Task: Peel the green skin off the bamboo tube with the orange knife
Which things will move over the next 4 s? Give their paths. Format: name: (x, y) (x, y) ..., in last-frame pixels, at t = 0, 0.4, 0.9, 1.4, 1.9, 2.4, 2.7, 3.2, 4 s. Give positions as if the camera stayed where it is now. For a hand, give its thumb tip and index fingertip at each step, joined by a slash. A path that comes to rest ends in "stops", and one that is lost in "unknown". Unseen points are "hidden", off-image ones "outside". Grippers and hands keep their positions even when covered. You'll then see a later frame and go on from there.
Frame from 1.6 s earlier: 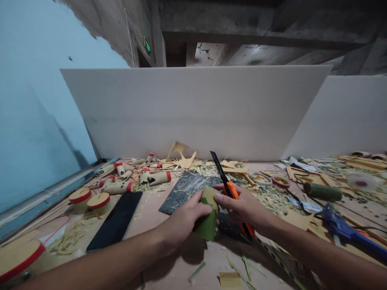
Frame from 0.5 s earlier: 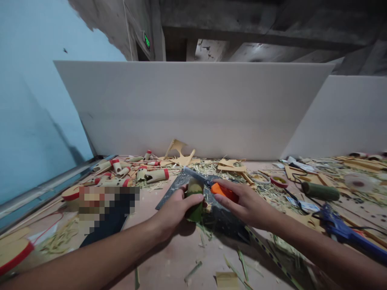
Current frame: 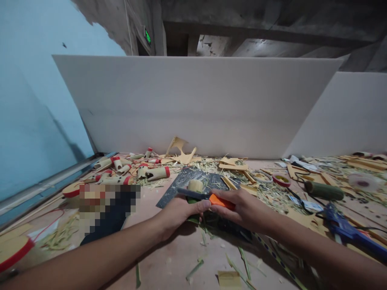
orange utility knife: (214, 199) (212, 208) (219, 185) (212, 210) (217, 185) (215, 199) (217, 198) (214, 204) (215, 199)
left hand: (213, 202)/(209, 203) (214, 211)/(211, 195) (213, 199)/(204, 202) (213, 215)/(210, 199) (212, 198)/(204, 199) (212, 198)/(210, 211) (214, 205)/(207, 217) (213, 204)/(207, 202) (214, 202)/(208, 208)
right hand: (213, 209)/(212, 207) (211, 219)/(213, 224) (217, 192)/(220, 192) (211, 220)/(219, 227) (214, 196)/(213, 187) (214, 210)/(215, 211) (215, 208)/(215, 205) (214, 214)/(214, 214) (214, 209)/(211, 204)

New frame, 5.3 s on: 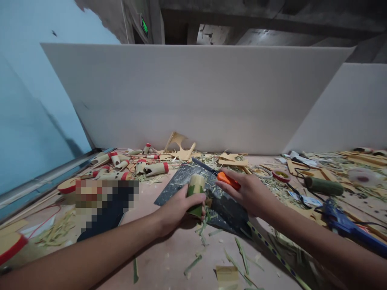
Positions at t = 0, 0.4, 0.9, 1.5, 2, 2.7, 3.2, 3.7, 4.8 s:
orange utility knife: (221, 176) (216, 195) (220, 175) (216, 194) (226, 169) (222, 171) (213, 202) (217, 182) (220, 180)
left hand: (211, 194)/(202, 194) (215, 201)/(209, 201) (215, 195)/(205, 192) (216, 201)/(210, 200) (216, 196)/(206, 195) (214, 195)/(206, 194) (217, 201)/(209, 201) (213, 195)/(204, 192) (212, 193)/(202, 198)
right hand: (219, 182)/(219, 178) (214, 205)/(213, 199) (219, 187)/(218, 178) (216, 205)/(211, 198) (221, 178)/(222, 177) (220, 183)/(220, 177) (214, 212)/(218, 214) (216, 188)/(214, 180) (218, 185)/(217, 176)

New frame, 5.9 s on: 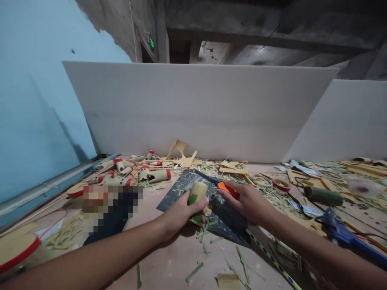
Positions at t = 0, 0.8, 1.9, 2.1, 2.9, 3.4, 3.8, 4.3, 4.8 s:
green bamboo tube: (197, 201) (198, 199) (197, 201) (196, 201) (199, 212) (194, 212) (195, 211) (200, 207) (201, 209)
orange utility knife: (221, 186) (214, 199) (215, 207) (218, 191) (219, 186) (221, 185) (222, 189) stops
left hand: (211, 199)/(203, 200) (214, 209)/(208, 203) (213, 201)/(209, 202) (211, 198)/(203, 204) (207, 192)/(204, 202) (201, 190)/(201, 203) (198, 185)/(204, 208) (212, 210)/(201, 185) (210, 218)/(205, 211)
right hand: (220, 189)/(222, 191) (214, 209)/(213, 207) (212, 216)/(213, 214) (218, 195)/(219, 189) (218, 192)/(221, 192) (219, 191)/(226, 194) (220, 196)/(229, 199) (219, 196)/(227, 201) (218, 195)/(224, 201)

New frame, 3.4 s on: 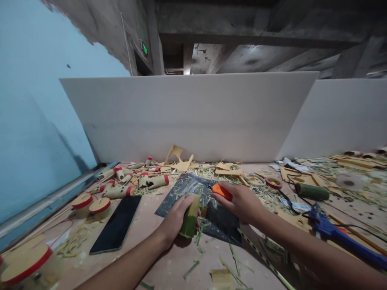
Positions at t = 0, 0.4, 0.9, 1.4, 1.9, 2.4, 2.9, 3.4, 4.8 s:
orange utility knife: (216, 188) (216, 192) (216, 194) (216, 194) (213, 196) (208, 216) (203, 228) (207, 209) (209, 222)
left hand: (196, 195)/(197, 206) (193, 190)/(201, 211) (206, 213)/(197, 189) (204, 221)/(200, 214) (198, 208)/(194, 205) (201, 220)/(196, 216) (207, 231)/(201, 208) (201, 213)/(193, 216) (206, 228)/(201, 212)
right hand: (213, 194)/(221, 196) (215, 198)/(223, 201) (215, 199)/(222, 202) (213, 198)/(219, 203) (211, 202)/(213, 205) (209, 225)/(200, 210) (202, 238)/(202, 239) (208, 216)/(203, 207) (208, 233)/(200, 217)

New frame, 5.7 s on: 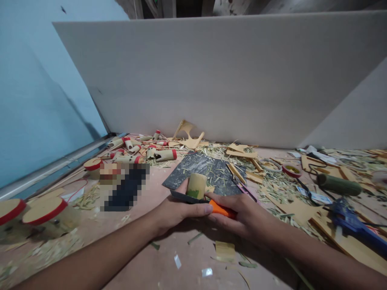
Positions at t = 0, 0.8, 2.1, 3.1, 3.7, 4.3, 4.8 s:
orange utility knife: (213, 206) (226, 171) (224, 190) (214, 205) (224, 180) (213, 205) (226, 179)
left hand: (214, 210)/(209, 187) (213, 196)/(203, 191) (209, 199)/(203, 189) (215, 211)/(215, 191) (211, 197)/(204, 198) (217, 211)/(212, 194) (217, 204)/(207, 191)
right hand: (211, 220)/(204, 209) (221, 182)/(220, 166) (220, 197)/(214, 185) (211, 217)/(220, 220) (222, 185)/(221, 184) (211, 217)/(218, 219) (224, 183)/(228, 190)

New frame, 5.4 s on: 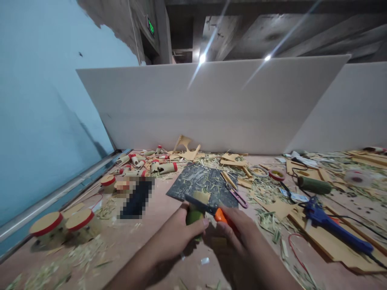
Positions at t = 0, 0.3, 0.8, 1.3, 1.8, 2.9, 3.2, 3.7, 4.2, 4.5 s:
green bamboo tube: (197, 209) (189, 229) (182, 237) (184, 237) (186, 236) (181, 242) (180, 238) (182, 239) (182, 244) (182, 240)
orange utility knife: (219, 214) (209, 235) (208, 242) (206, 248) (221, 227) (215, 232) (207, 247) (203, 254) (215, 240) (211, 247)
left hand: (211, 221)/(203, 213) (202, 240)/(195, 232) (203, 257)/(194, 236) (208, 265)/(199, 238) (204, 250)/(197, 234) (200, 259)/(192, 244) (202, 263)/(193, 242) (202, 266)/(195, 237) (196, 261)/(191, 233) (198, 262)/(191, 238)
right hand: (220, 223)/(215, 212) (210, 247)/(204, 224) (209, 252)/(203, 228) (207, 259)/(199, 234) (221, 239)/(219, 217) (218, 241)/(215, 218) (211, 259)/(203, 232) (209, 260)/(201, 233) (216, 252)/(211, 226) (213, 259)/(207, 230)

